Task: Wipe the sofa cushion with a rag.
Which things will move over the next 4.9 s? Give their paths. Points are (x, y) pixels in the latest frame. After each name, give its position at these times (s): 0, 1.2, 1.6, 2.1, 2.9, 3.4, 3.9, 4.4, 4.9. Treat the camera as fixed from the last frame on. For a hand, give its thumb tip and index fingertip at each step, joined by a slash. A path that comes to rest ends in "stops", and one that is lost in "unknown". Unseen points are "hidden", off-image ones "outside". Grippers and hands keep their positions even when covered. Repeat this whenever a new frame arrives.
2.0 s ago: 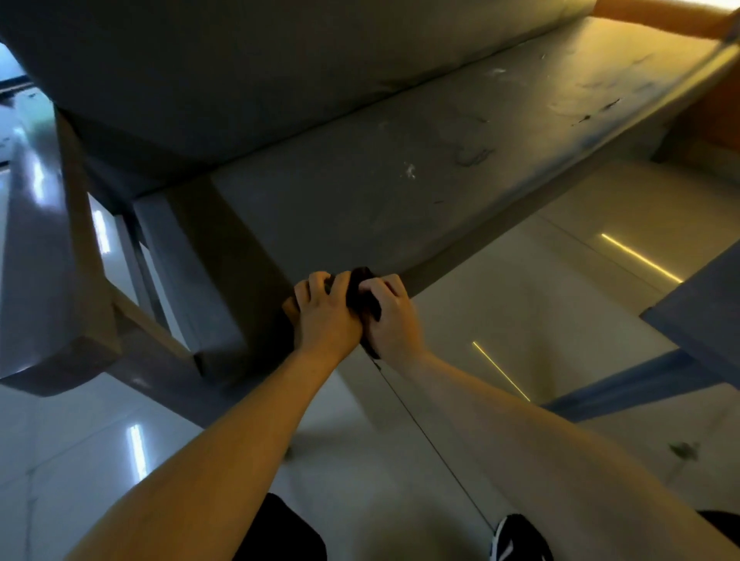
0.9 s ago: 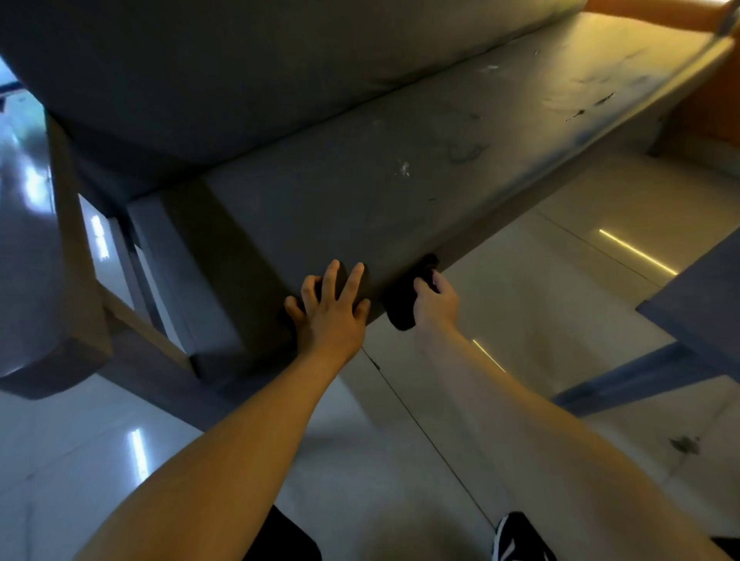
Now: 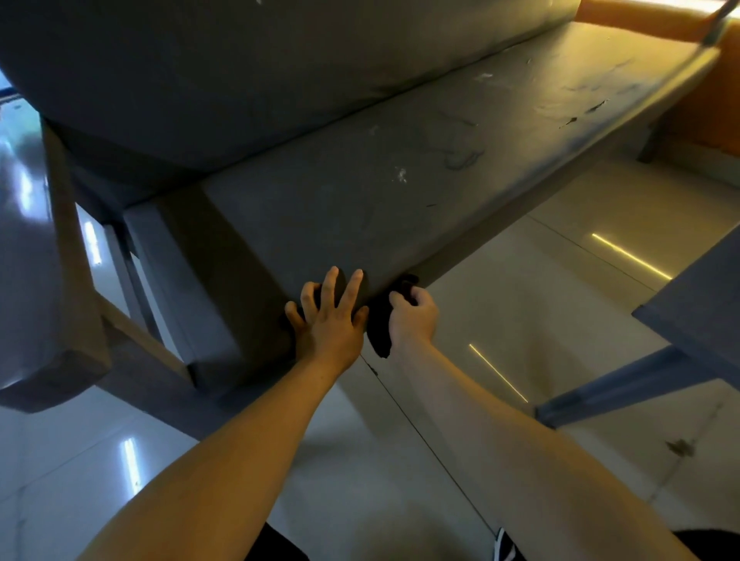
black rag: (388, 310) (366, 282) (418, 262) (384, 297) (409, 263) (457, 255) (460, 264) (464, 255) (459, 254)
left hand: (365, 308)/(355, 270) (363, 320)/(354, 271) (371, 300)/(358, 266) (364, 293)/(365, 267) (393, 258)/(389, 244) (448, 249)/(446, 224) stops
right hand: (397, 292)/(396, 288) (379, 286)/(367, 262) (425, 266)/(428, 237) (379, 312)/(381, 293) (414, 263)/(415, 248) (467, 248)/(458, 244) (466, 247)/(456, 243) (474, 245)/(472, 232) (467, 246)/(469, 225)

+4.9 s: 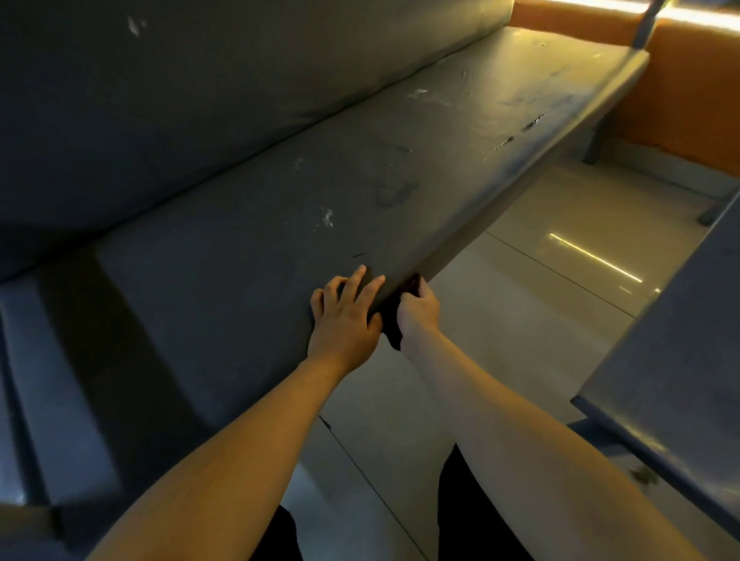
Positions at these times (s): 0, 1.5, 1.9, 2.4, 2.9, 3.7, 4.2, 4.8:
black rag: (397, 307) (393, 329) (395, 308) (391, 266) (352, 262) (376, 241) (380, 236) (385, 223)
left hand: (375, 311)/(375, 276) (375, 313)/(375, 279) (374, 313)/(377, 277) (346, 303)/(324, 275) (325, 310)/(315, 283) (332, 290)/(314, 266) stops
right hand: (403, 298)/(404, 272) (397, 316)/(386, 308) (412, 291)/(419, 275) (391, 285)/(390, 254) (367, 271)/(352, 266) (382, 256)/(373, 247) (388, 247)/(374, 240) (393, 232)/(380, 225)

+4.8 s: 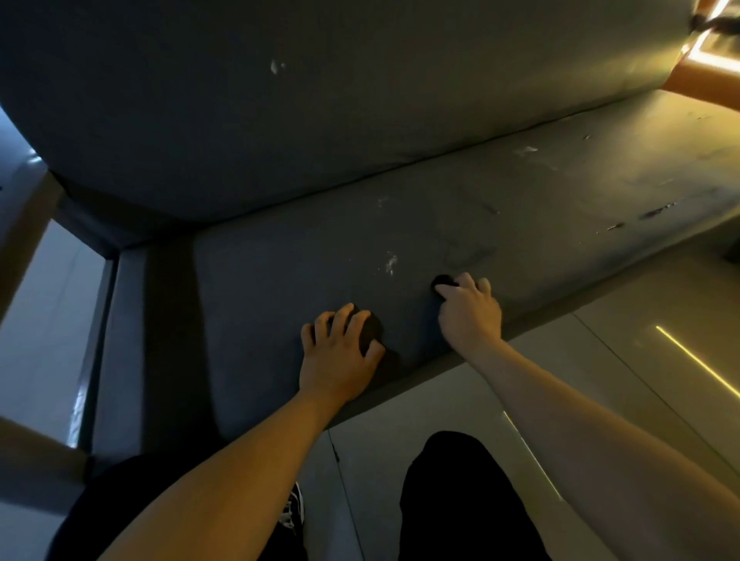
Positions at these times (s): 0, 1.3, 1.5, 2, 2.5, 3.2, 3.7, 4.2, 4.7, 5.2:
black rag: (444, 287) (355, 295) (361, 303) (319, 249) (376, 264) (411, 282) (362, 257) (415, 300) (364, 313) (439, 279)
left hand: (376, 341)/(366, 312) (366, 311)/(367, 280) (374, 323)/(364, 288) (330, 262)/(328, 243) (371, 282)/(380, 263) (404, 303)/(420, 289) (353, 270)/(359, 247) (416, 322)/(418, 297) (355, 323)/(352, 292) (362, 323)/(363, 294)
right hand: (450, 300)/(440, 287) (367, 282)/(357, 273) (367, 275)/(358, 261) (405, 281)/(403, 270) (408, 281)/(409, 269) (430, 283)/(429, 264) (425, 294)/(423, 276) (428, 288)/(425, 281) (358, 327)/(357, 297) (425, 299)/(423, 285)

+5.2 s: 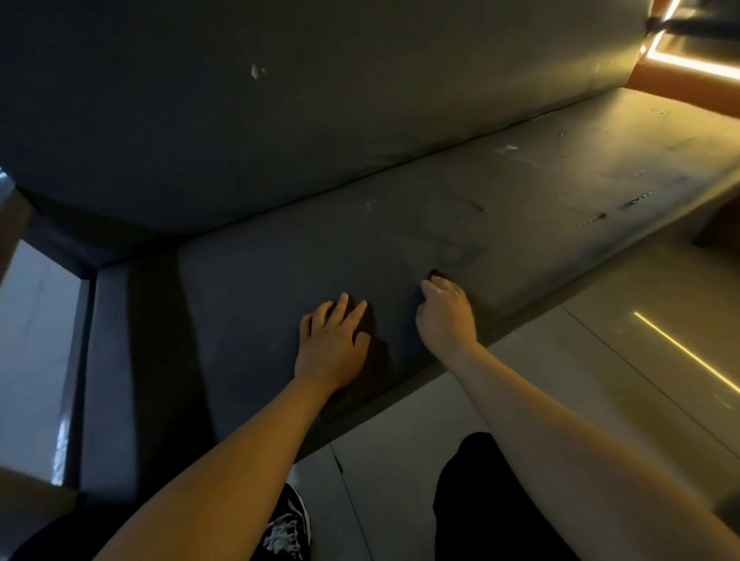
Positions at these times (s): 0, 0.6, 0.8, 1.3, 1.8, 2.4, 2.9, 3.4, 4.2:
black rag: (436, 278) (395, 270) (339, 280) (377, 259) (368, 286) (337, 277) (312, 266) (327, 227) (319, 207)
left hand: (362, 327)/(361, 297) (333, 309)/(316, 283) (329, 302)/(317, 276) (333, 304)/(322, 280) (355, 289)/(357, 285) (321, 255)/(330, 263) (293, 235)/(303, 247) (320, 210)/(318, 202) (321, 209)/(323, 199)
right hand: (424, 298)/(420, 284) (396, 284)/(392, 266) (349, 288)/(337, 274) (386, 276)/(374, 264) (375, 282)/(366, 259) (355, 279)/(354, 246) (310, 238)/(326, 223) (335, 211)/(332, 202) (342, 230)/(344, 222)

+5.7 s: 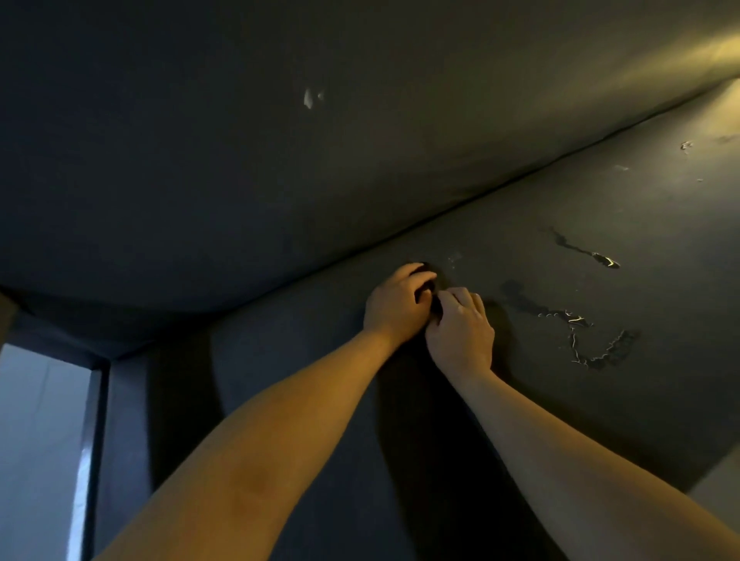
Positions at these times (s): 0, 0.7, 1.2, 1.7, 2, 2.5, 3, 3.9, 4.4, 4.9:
black rag: (423, 283) (427, 284) (421, 250) (476, 293) (408, 240) (443, 274) (497, 329) (568, 356) (523, 366) (511, 383)
left hand: (426, 287)/(431, 269) (423, 292)/(430, 275) (422, 251)/(423, 236) (469, 310)/(483, 293) (403, 255)/(410, 239) (448, 285)/(455, 274) (499, 339)/(498, 301) (455, 355)/(450, 318) (506, 407)/(493, 355) (483, 388)/(482, 351)
right hand: (436, 312)/(438, 294) (443, 307)/(432, 306) (457, 323)/(465, 300) (483, 320)/(478, 307) (461, 324)/(459, 307) (483, 319)/(480, 304) (516, 336)/(516, 313) (545, 374)/(552, 342) (518, 393)/(512, 350) (512, 407)/(503, 361)

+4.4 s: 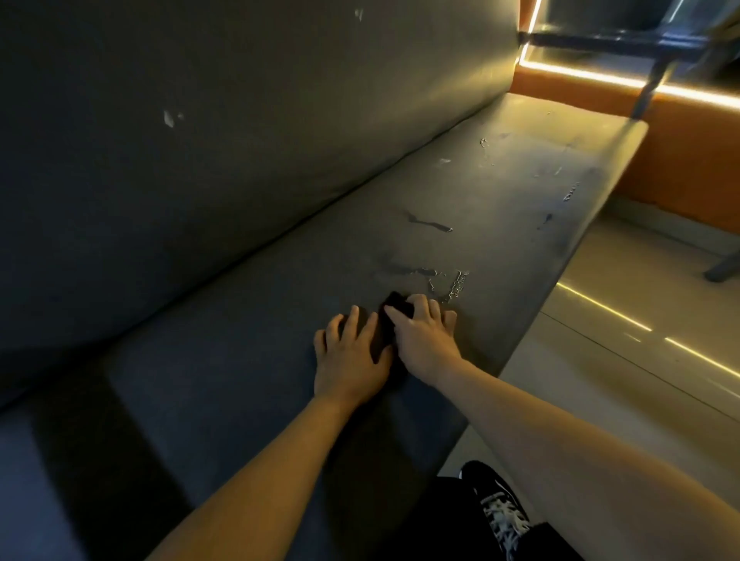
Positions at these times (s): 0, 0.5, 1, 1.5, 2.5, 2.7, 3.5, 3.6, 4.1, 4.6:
black rag: (395, 311) (387, 323) (482, 313) (465, 329) (521, 335) (525, 316) (520, 334) (517, 343) (540, 319) (515, 337)
left hand: (389, 343)/(374, 310) (370, 335)/(365, 309) (447, 364)/(431, 332) (442, 362)/(428, 333) (498, 353)/(484, 315) (495, 349)/(484, 313) (497, 337)/(485, 308) (499, 337)/(485, 308) (500, 336)/(486, 307) (490, 331)/(482, 308)
right hand: (396, 332)/(386, 302) (390, 340)/(379, 310) (479, 333)/(472, 302) (464, 347)/(456, 320) (529, 324)/(534, 308) (517, 322)/(517, 307) (518, 334)/(528, 317) (516, 342)/(520, 328) (544, 314)/(556, 301) (518, 328)/(517, 312)

